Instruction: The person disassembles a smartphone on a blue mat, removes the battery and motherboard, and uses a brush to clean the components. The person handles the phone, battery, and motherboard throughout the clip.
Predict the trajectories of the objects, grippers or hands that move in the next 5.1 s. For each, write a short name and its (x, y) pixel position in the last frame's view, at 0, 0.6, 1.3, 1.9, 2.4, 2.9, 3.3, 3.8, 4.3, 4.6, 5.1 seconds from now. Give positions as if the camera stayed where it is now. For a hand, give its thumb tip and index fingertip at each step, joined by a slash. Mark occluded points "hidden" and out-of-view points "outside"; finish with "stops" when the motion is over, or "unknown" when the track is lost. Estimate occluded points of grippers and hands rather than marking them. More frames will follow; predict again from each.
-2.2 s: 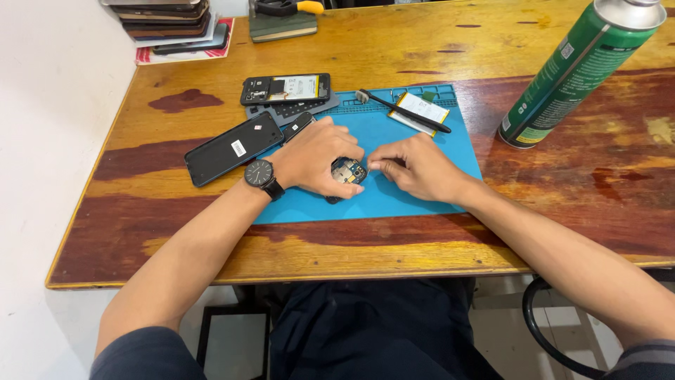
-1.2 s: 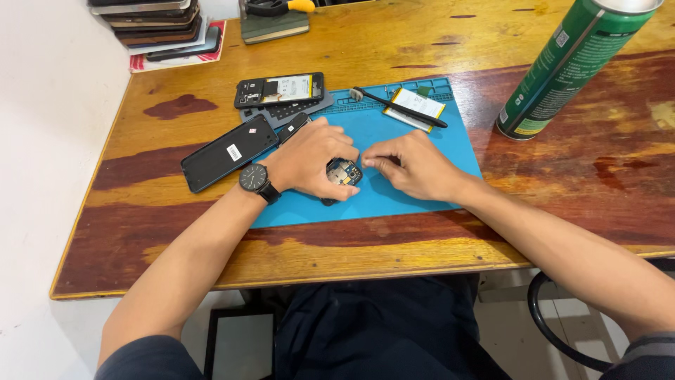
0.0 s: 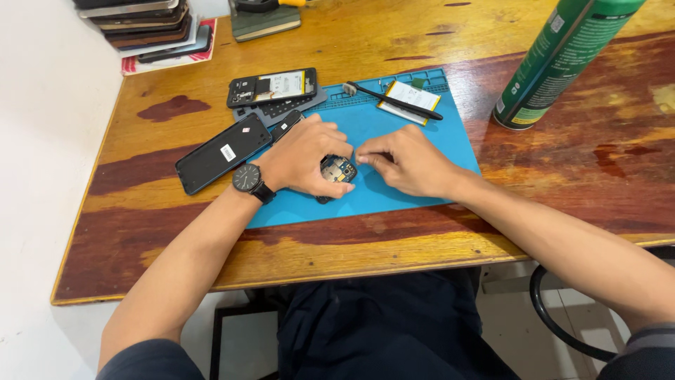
thin metal SIM ejector pin: hidden hidden hidden hidden hidden (366, 133) (356, 155) hidden hidden hidden (360, 157)
left hand: (349, 191)/(342, 165) (350, 191)/(346, 164) (349, 190)/(344, 163) (349, 190)/(341, 165) (348, 189)/(342, 163) (353, 184)/(330, 155) (355, 182)/(330, 156) (353, 182)/(326, 156) (354, 182)/(327, 157) (355, 183)/(328, 156) (354, 183)/(333, 156)
right hand: (368, 161)/(360, 159) (366, 160)/(357, 158) (365, 159)/(358, 156) (364, 162)/(358, 161) (366, 168)/(357, 165) (374, 127)/(379, 137) (366, 159)/(361, 156) (362, 167)/(357, 154) (368, 167)/(360, 158) stops

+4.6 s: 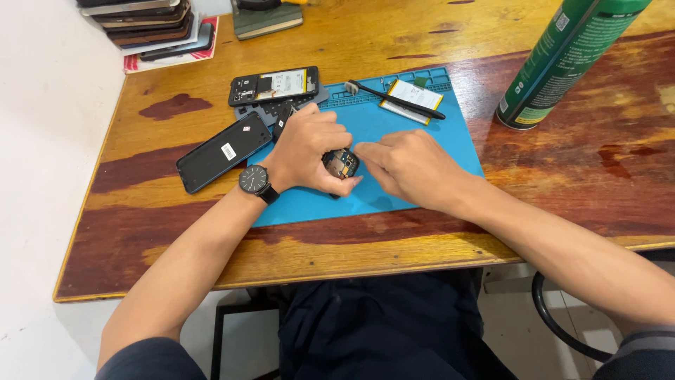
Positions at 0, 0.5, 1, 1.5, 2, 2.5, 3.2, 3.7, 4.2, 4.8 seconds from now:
opened smartphone chassis: (321, 149) (319, 149) (320, 150) (318, 150) (320, 142) (315, 161) stops
thin metal SIM ejector pin: hidden (360, 156) (360, 152) (360, 147) (360, 143) (367, 140) hidden hidden hidden hidden
left hand: (355, 182)/(329, 155) (354, 181)/(334, 154) (357, 181)/(330, 157) (352, 181)/(329, 157) (369, 175)/(331, 143) (368, 175)/(347, 148) (347, 212)/(358, 158) stops
right hand: (368, 166)/(365, 159) (372, 166)/(363, 158) (368, 167)/(367, 160) (370, 179)/(363, 176) (369, 143)/(370, 138) (373, 138)/(375, 136) (381, 164)/(372, 159) (379, 163)/(371, 159) (381, 167)/(371, 164) (376, 171)/(372, 169)

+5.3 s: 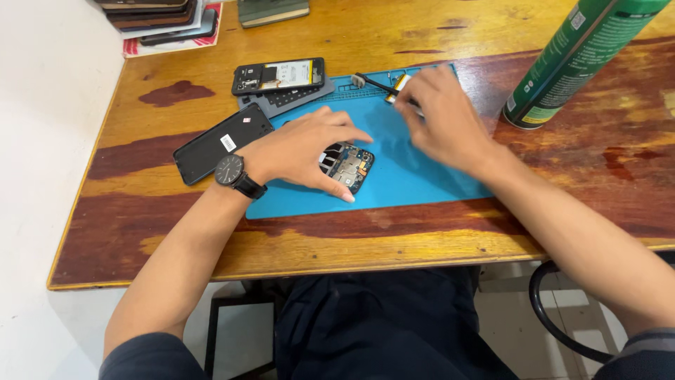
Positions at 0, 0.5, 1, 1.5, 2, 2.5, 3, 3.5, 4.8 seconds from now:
black toothbrush: (399, 93) (400, 114) (404, 101) (414, 137) (419, 135) (416, 120) (409, 128) (396, 144) (417, 113)
left hand: (347, 204)/(366, 145) (343, 202)/(354, 147) (345, 203)/(358, 149) (341, 202)/(356, 151) (341, 202)/(356, 152) (339, 202)/(356, 151) (339, 204)/(354, 154) (336, 205)/(353, 155) (324, 206)/(341, 138)
right hand: (404, 110)/(405, 105) (406, 113)/(414, 105) (410, 111)/(414, 102) (416, 120)/(434, 127) (421, 117)/(439, 115) (411, 104)/(427, 105) (410, 115)/(422, 114) (398, 127)/(410, 128) (418, 96)/(428, 97)

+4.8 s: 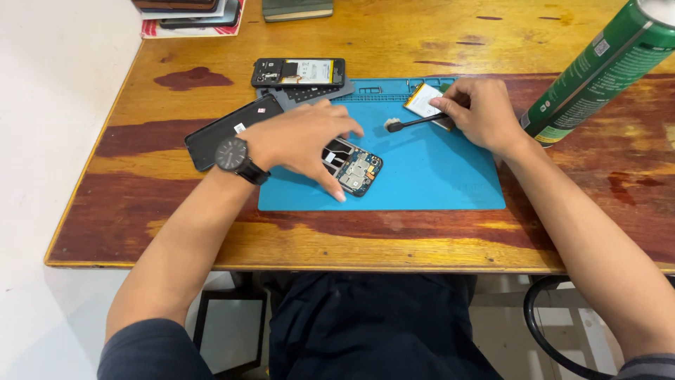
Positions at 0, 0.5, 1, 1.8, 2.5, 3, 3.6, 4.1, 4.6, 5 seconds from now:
opened smartphone chassis: (333, 158) (334, 153) (349, 154) (347, 154) (350, 158) (348, 155) (347, 157) (351, 159) stops
phone motherboard: (361, 171) (372, 161) (388, 154) (384, 152) (387, 157) (384, 152) (381, 156) (386, 158) (389, 154) (389, 154)
black toothbrush: (433, 117) (434, 120) (424, 129) (420, 156) (426, 141) (428, 119) (430, 130) stops
left hand: (337, 200)/(358, 135) (322, 179)/(325, 133) (348, 182)/(349, 135) (344, 183)/(347, 136) (358, 185)/(363, 161) (357, 182)/(352, 159) (356, 185)/(348, 158) (359, 186)/(348, 158) (360, 186)/(346, 158) (362, 183)/(361, 145)
right hand: (434, 101)/(444, 104) (433, 102)/(444, 104) (423, 134)/(422, 126) (419, 168)/(416, 160) (427, 152)/(423, 142) (426, 129)/(429, 113) (389, 184)/(370, 155) (383, 185)/(374, 164) (385, 182)/(376, 121) (397, 185)/(389, 122)

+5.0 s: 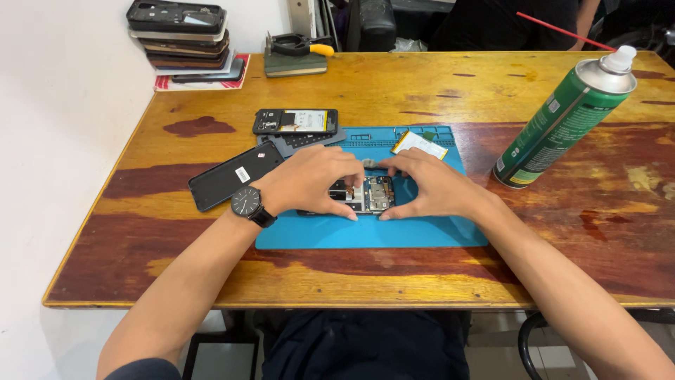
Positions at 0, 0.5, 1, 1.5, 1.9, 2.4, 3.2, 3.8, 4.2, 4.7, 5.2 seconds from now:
phone motherboard: (379, 193) (381, 192) (384, 198) (390, 194) (397, 197) (390, 184) (357, 169) (356, 173) (362, 179) (366, 129) (354, 115)
black toothbrush: (412, 171) (412, 171) (412, 171) (412, 171) (412, 171) (412, 171) (412, 171) (412, 171) (412, 171) (410, 170) (420, 134)
left hand: (353, 220)/(352, 185) (356, 220)/(352, 172) (355, 223)/(359, 176) (354, 223)/(357, 178) (354, 224)/(357, 177) (380, 202)/(374, 179) (359, 187)/(353, 180) (357, 193)/(350, 186) (360, 203)/(339, 191) (357, 140)/(356, 124) (353, 131)/(346, 119)
right hand: (386, 222)/(377, 164) (386, 222)/(374, 163) (383, 222)/(368, 198) (374, 210)/(376, 193) (397, 226)/(380, 185) (403, 200)/(376, 171) (371, 202)/(377, 198) (369, 198)/(374, 200) (370, 202)/(377, 202) (409, 166)/(415, 154) (422, 143)/(429, 136)

